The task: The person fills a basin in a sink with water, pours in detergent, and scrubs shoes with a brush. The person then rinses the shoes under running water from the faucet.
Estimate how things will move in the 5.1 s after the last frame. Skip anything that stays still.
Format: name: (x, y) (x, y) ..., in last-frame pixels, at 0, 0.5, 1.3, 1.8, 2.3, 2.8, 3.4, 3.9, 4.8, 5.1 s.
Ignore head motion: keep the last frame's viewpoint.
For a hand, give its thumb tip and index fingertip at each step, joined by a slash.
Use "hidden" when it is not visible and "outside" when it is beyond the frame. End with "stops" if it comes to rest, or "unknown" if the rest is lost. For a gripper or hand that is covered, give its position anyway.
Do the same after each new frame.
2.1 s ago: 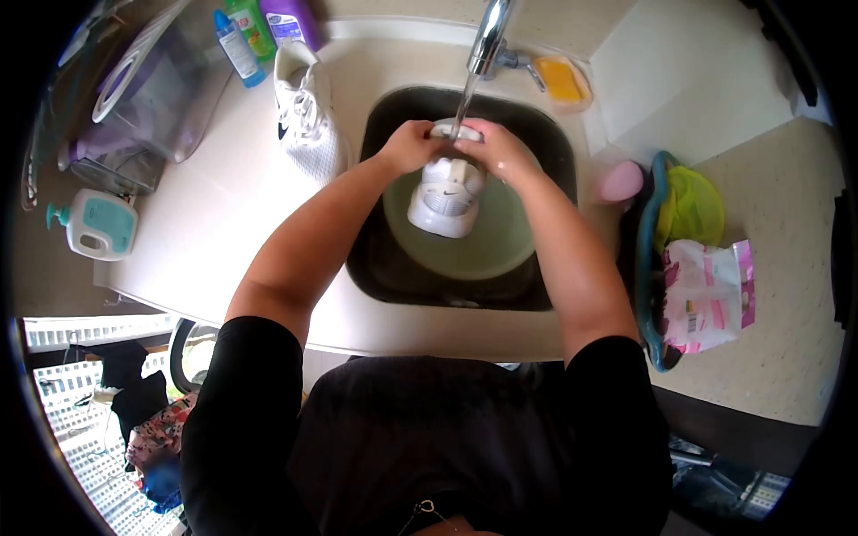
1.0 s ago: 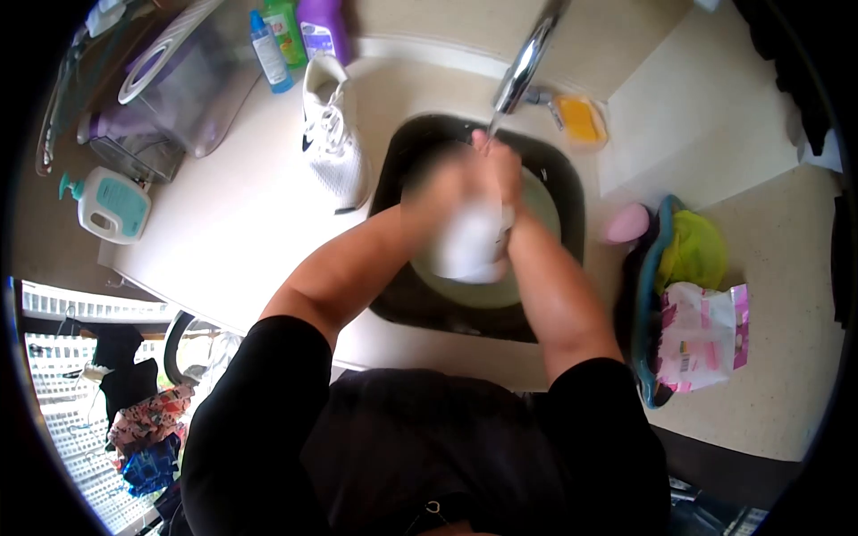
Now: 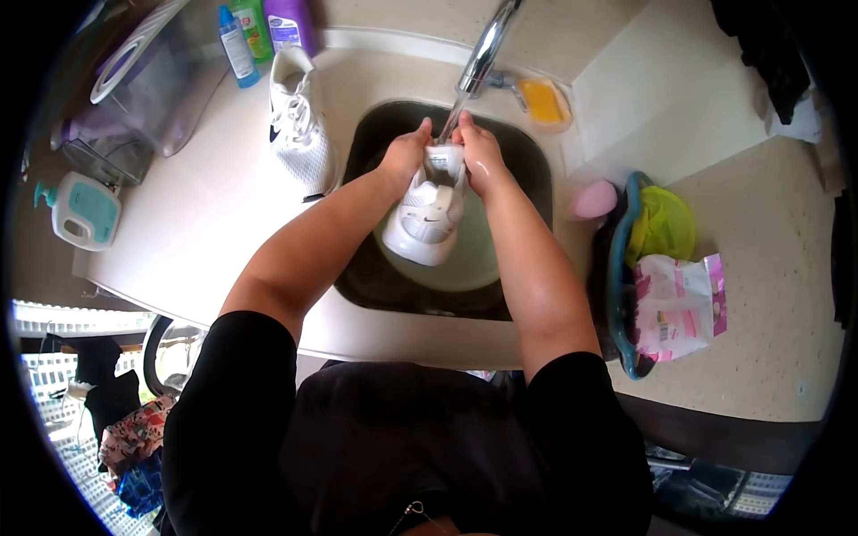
white sneaker: (428, 208) (415, 218) (413, 199) (444, 201) (391, 201) (454, 165) (431, 170) (412, 213) (425, 178) (420, 182)
pale green plastic basin: (449, 221) (449, 221) (449, 221) (449, 221) (449, 221) (449, 221) (449, 221) (449, 221) (448, 216) (472, 220)
left hand: (428, 120)/(436, 142) (442, 151)/(441, 156) (431, 154)/(428, 149) (450, 163)/(452, 148) (420, 154)/(425, 144) (412, 136)/(435, 149) (449, 155)/(454, 134) (446, 162)/(456, 146) (427, 168)/(449, 154) (424, 165)/(450, 146)
right hand: (462, 115)/(451, 140) (426, 118)/(431, 136) (446, 105)/(440, 99) (461, 133)/(473, 130) (461, 162)/(432, 169) (500, 157)/(508, 161) (499, 212)/(499, 207) (433, 102)/(432, 91) (502, 240)/(504, 241) (509, 207)/(518, 197)

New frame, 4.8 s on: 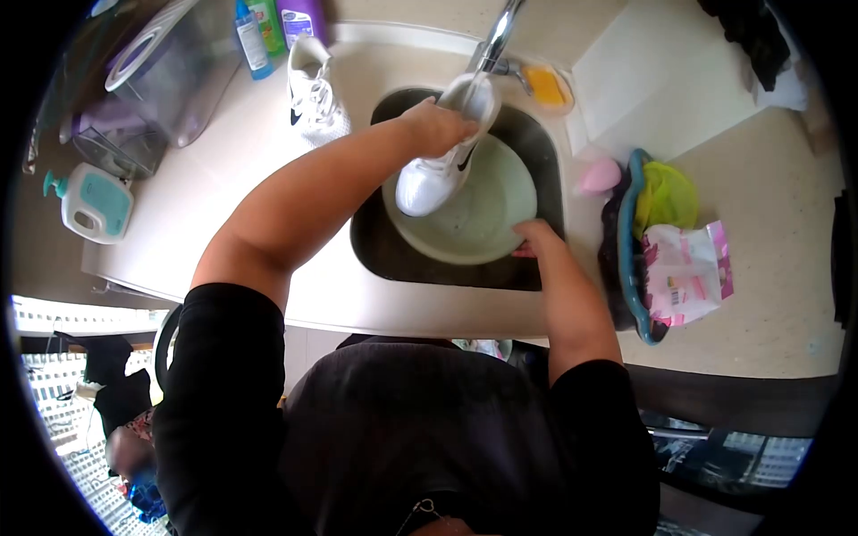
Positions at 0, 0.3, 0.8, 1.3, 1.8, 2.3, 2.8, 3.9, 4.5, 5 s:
white sneaker: (444, 154) (438, 159) (430, 161) (430, 199) (425, 197) (430, 190) (443, 189) (454, 194) stops
white sneaker: (316, 94) (316, 94) (316, 94) (316, 94) (316, 94) (316, 94) (323, 114) (418, 195) stops
pale green plastic basin: (461, 197) (492, 190) (504, 167) (449, 206) stops
left hand: (446, 145)/(465, 132) (442, 143)/(466, 125) (441, 140)/(462, 126) (444, 180)/(450, 173) (456, 129)/(463, 130) (381, 81)/(375, 64) (323, 90)/(322, 70) (455, 93)/(455, 90) (421, 177)/(432, 165) (411, 185)/(425, 165)
right hand: (514, 217)/(516, 219) (524, 177)/(531, 168) (542, 196)/(549, 188) (458, 124)/(456, 115) (438, 101)/(429, 94) (460, 172)/(463, 156) (465, 179)/(463, 178) (456, 94)/(447, 88) (474, 173)/(473, 171) (473, 197)/(473, 178)

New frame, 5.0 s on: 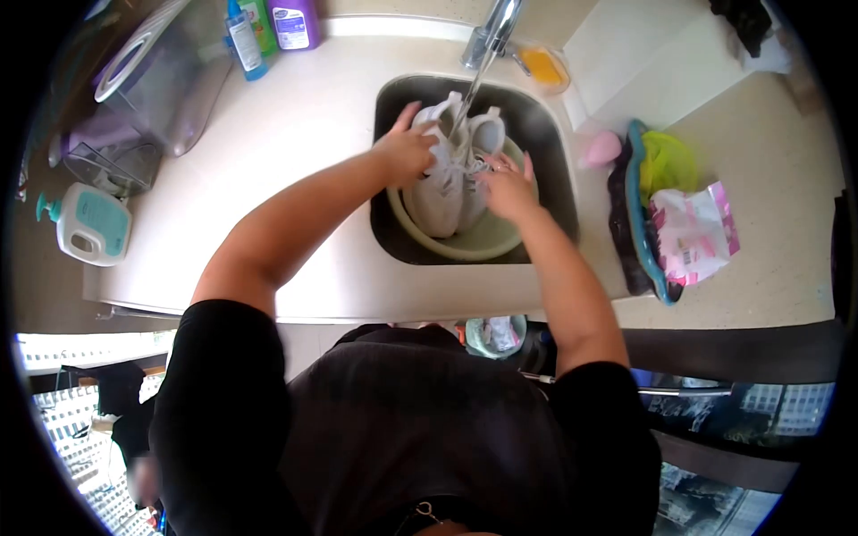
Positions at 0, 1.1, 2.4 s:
white sneaker: (436, 172) (444, 167) (461, 171)
left hand: (427, 169)/(437, 148) (394, 146)/(386, 120) (442, 150)/(449, 136)
right hand: (486, 176)/(483, 158) (456, 158)/(453, 154) (532, 124)/(548, 109)

